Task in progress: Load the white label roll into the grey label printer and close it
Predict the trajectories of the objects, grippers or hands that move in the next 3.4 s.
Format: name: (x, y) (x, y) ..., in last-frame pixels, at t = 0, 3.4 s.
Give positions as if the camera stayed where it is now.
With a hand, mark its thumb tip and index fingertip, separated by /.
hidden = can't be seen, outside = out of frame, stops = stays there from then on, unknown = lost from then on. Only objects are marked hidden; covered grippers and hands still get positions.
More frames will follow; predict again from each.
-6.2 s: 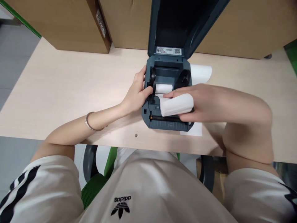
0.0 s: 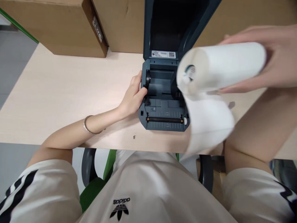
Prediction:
left hand: (146, 88)/(147, 70) (137, 65)/(158, 70)

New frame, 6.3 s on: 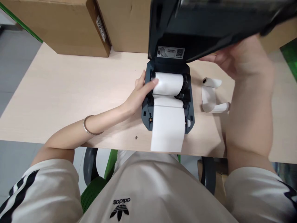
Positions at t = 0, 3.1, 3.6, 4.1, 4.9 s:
small white paper roll: (212, 87) (226, 83) (175, 84) (171, 87) (165, 92)
left hand: (159, 78)/(159, 69) (150, 91)/(151, 72) (150, 90)/(150, 71) (150, 91)/(150, 70) (154, 94)/(151, 70)
right hand: (215, 43)/(201, 33) (206, 74)/(211, 78) (173, 89)/(165, 78) unknown

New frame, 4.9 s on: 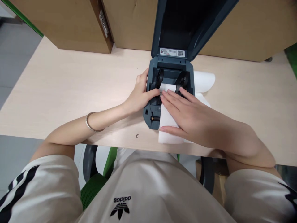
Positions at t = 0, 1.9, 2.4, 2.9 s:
grey label printer: (171, 92) (178, 90) (176, 91) (171, 91)
small white paper roll: (168, 90) (216, 97) stops
left hand: (156, 93)/(154, 68) (150, 59)/(168, 70) unknown
right hand: (160, 128)/(157, 97) (212, 61)/(183, 37) (193, 99)/(176, 56) (213, 73)/(208, 28)

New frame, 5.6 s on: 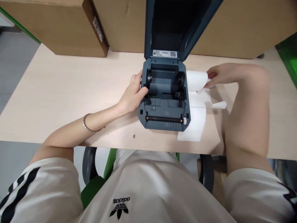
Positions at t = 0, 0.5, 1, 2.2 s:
large white label roll: (197, 81) (192, 79) (233, 55) (163, 79)
right hand: (203, 81)/(207, 80) (185, 90)/(183, 78) (210, 79)/(215, 50) (163, 91)/(156, 66)

